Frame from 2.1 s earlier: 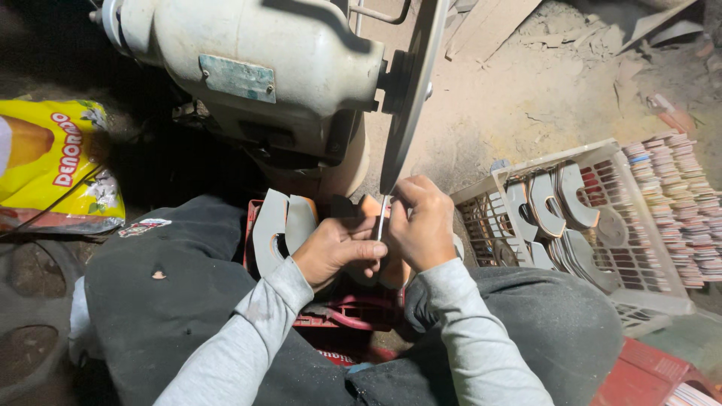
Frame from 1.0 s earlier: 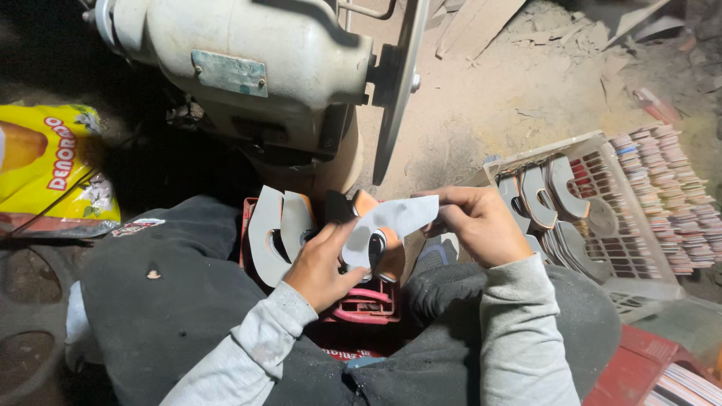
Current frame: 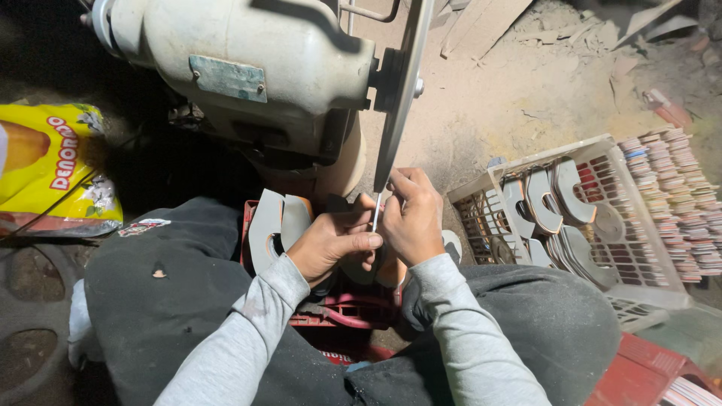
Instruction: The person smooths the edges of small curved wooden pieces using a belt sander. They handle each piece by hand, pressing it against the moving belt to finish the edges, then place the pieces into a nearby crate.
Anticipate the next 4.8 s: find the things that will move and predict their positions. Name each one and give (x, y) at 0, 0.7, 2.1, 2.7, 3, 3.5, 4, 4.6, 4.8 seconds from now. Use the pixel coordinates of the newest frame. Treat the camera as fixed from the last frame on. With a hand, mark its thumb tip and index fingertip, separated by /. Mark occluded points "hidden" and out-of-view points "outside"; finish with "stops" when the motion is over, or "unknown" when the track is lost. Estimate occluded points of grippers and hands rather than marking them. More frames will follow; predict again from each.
light grey curved piece: (377, 212) (404, 235) (397, 224) (378, 228) (391, 239) (384, 198) (389, 229) (396, 247) (393, 247)
left hand: (377, 240)/(385, 224) (355, 248)/(348, 217) (373, 269)/(370, 242) (374, 271)/(381, 258) (371, 282)/(362, 257) (389, 220)/(385, 223) (390, 283)/(383, 263) (372, 276)/(372, 254) (374, 263)/(379, 249)
right hand: (398, 197)/(385, 171) (426, 243)/(425, 233) (422, 213)/(408, 198) (389, 219)/(384, 185) (426, 246)/(408, 226) (404, 190)/(396, 142) (416, 245)/(398, 204) (429, 251)/(416, 215) (430, 249)/(425, 235)

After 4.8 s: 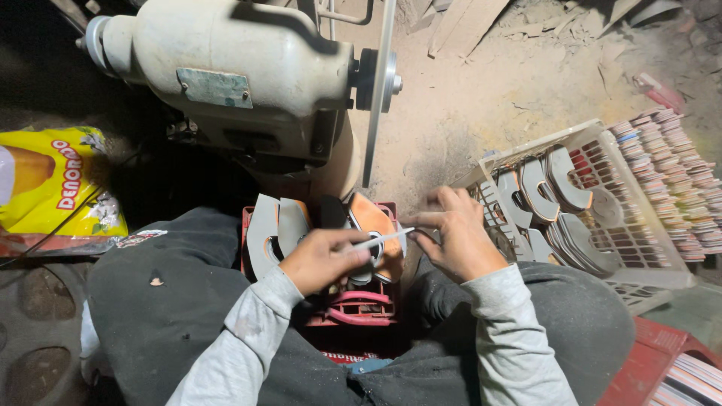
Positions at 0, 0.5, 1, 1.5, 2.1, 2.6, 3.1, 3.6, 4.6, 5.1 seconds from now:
light grey curved piece: (381, 239) (371, 219) stops
whitish stained curved piece: hidden (349, 263) (335, 229) (364, 233) (383, 187) (369, 200) (374, 186) (368, 206) (368, 223) (371, 189)
left hand: (364, 257)/(370, 244) (346, 236)/(339, 221) (329, 219)/(322, 207) (351, 254)/(346, 250) (380, 245)/(375, 219) (373, 231)/(373, 209) (373, 232)/(377, 205) (373, 237)/(376, 209) (365, 279)/(361, 247) (373, 212)/(373, 211)
right hand: (419, 240)/(414, 226) (396, 235)/(398, 223) (344, 267)/(350, 245) (365, 264)/(372, 259) (390, 193)/(389, 163) (388, 187)/(376, 156) (393, 186)/(382, 160) (387, 194)/(376, 163) (395, 224)/(375, 202) (387, 173)/(374, 135)

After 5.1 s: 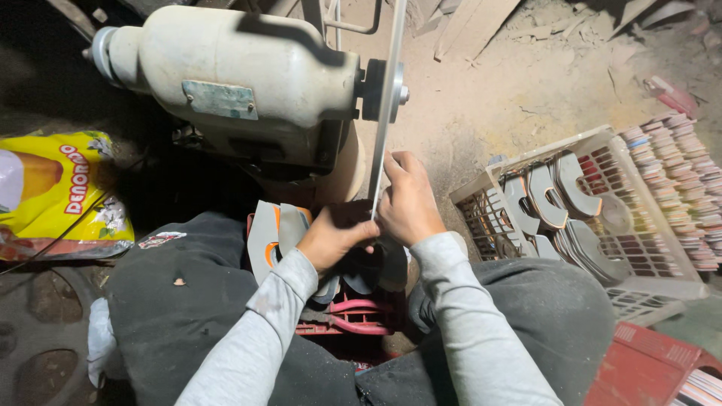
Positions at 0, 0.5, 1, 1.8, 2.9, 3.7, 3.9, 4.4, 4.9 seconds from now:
whitish stained curved piece: (376, 203) (379, 226) (375, 202) (395, 256) (374, 228) (378, 221) (383, 206) (371, 230) (393, 227)
left hand: (378, 226)/(378, 224) (368, 284)/(364, 250) (376, 227)/(378, 218) (388, 288)/(370, 247) (385, 266)/(390, 247) (383, 272)/(379, 250) (387, 261)/(386, 241) (380, 281)/(374, 260) (364, 274)/(355, 235)
right hand: (392, 187)/(380, 149) (402, 240)/(381, 219) (390, 192)/(379, 149) (431, 248)/(430, 231) (400, 214)/(382, 189) (407, 213)/(389, 199) (409, 204)/(391, 184) (404, 226)/(380, 209) (442, 224)/(419, 217)

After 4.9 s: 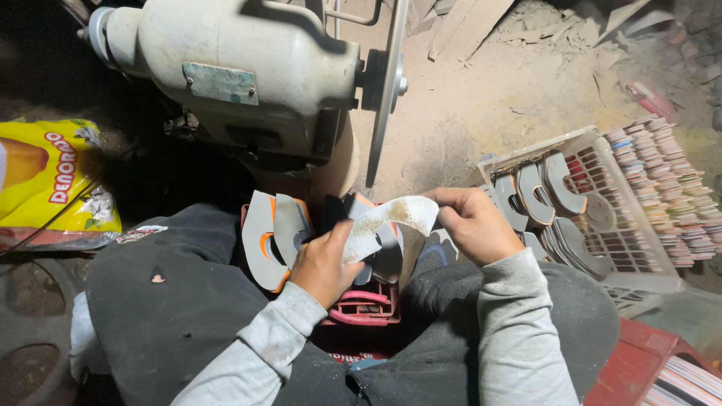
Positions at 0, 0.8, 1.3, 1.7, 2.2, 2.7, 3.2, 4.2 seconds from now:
whitish stained curved piece: (389, 217) (374, 224) (371, 237) (389, 197) (370, 190) (395, 222) (366, 208) (366, 208)
dark grey curved piece: hidden hidden hidden hidden hidden hidden (351, 253) (392, 241)
left hand: (361, 263)/(353, 224) (346, 269)/(339, 237) (348, 246)/(336, 218) (386, 250)/(381, 219) (377, 226)/(378, 217) (378, 279)/(373, 241) (351, 251)/(338, 226) (364, 258)/(379, 256)
right hand: (438, 212)/(416, 206) (423, 227)/(399, 221) (403, 235)/(402, 231) (396, 208)/(401, 198) (390, 190)/(378, 154) (407, 225)/(399, 216) (391, 216)/(393, 202) (427, 228)/(417, 218)

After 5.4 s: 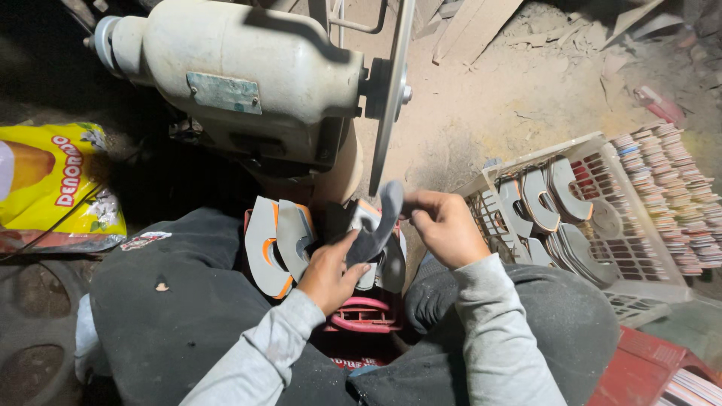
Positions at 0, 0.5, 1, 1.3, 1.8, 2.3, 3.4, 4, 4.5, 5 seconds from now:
dark grey curved piece: (381, 223) (373, 204) (384, 203) (374, 203) (383, 219) (403, 223) (373, 208) (379, 203) (371, 223) (372, 214)
left hand: (366, 267)/(355, 230) (374, 222)/(383, 208) (380, 253)/(381, 219) (375, 226)/(378, 223) (365, 270)/(356, 232) (412, 294)/(394, 261) (387, 237)/(387, 222) (388, 261)/(377, 215) (390, 260)/(386, 224) (389, 243)/(390, 228)
right hand: (414, 211)/(396, 196) (394, 178)/(383, 151) (411, 201)/(396, 180) (390, 186)/(383, 150) (418, 220)/(399, 203) (412, 238)/(416, 198) (400, 187)/(385, 160) (402, 193)/(389, 175) (396, 200)/(384, 186) (397, 184)/(383, 160)

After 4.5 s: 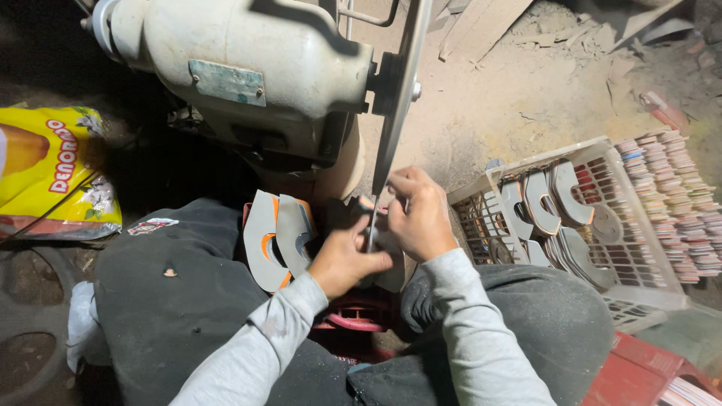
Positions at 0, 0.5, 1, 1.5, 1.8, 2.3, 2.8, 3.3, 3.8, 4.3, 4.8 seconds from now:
dark grey curved piece: (373, 223) (375, 214) (379, 227) (374, 211) (383, 226) (384, 209) (371, 223) (384, 260) (399, 207) (377, 211) (390, 253)
left hand: (391, 261)/(389, 225) (391, 245)/(392, 228) (379, 278)/(360, 238) (386, 240)/(388, 228) (373, 277)/(354, 233) (384, 267)/(376, 228) (382, 278)/(369, 242) (344, 274)/(368, 244) (395, 255)/(384, 229) (381, 235)/(385, 219) (371, 283)/(360, 256)
right hand: (400, 201)/(389, 186) (403, 184)/(389, 160) (407, 229)/(393, 218) (401, 182)/(387, 157) (424, 220)/(401, 211) (415, 200)/(401, 181) (411, 213)/(389, 201) (409, 259)/(406, 251) (400, 221)/(410, 216) (401, 189)/(390, 151) (431, 243)/(426, 208)

